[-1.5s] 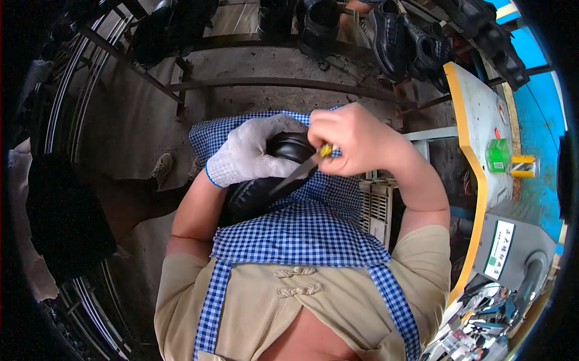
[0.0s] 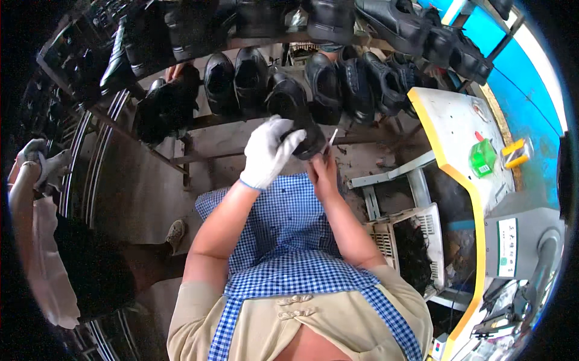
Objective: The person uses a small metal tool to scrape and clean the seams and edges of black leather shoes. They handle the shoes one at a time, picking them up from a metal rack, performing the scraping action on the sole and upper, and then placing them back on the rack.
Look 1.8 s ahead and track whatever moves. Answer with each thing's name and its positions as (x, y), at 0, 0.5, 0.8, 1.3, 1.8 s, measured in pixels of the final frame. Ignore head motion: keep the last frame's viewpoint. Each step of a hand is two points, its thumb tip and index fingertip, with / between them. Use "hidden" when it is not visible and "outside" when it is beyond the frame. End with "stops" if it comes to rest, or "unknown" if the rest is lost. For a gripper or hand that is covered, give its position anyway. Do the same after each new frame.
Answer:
black leather shoe: (294, 113) (277, 177) (257, 178) (255, 185) (233, 167)
small metal scraping knife: (330, 142) (309, 166) (290, 189) (322, 164) hidden
left hand: (298, 136)/(288, 126) (278, 171)/(289, 162) (283, 181)/(288, 165) (275, 186)/(282, 172) (294, 244)/(291, 220)
right hand: (315, 153)/(320, 140) (308, 180)/(308, 150) (306, 175)/(303, 171) (318, 164)/(314, 153) (317, 183)/(298, 181)

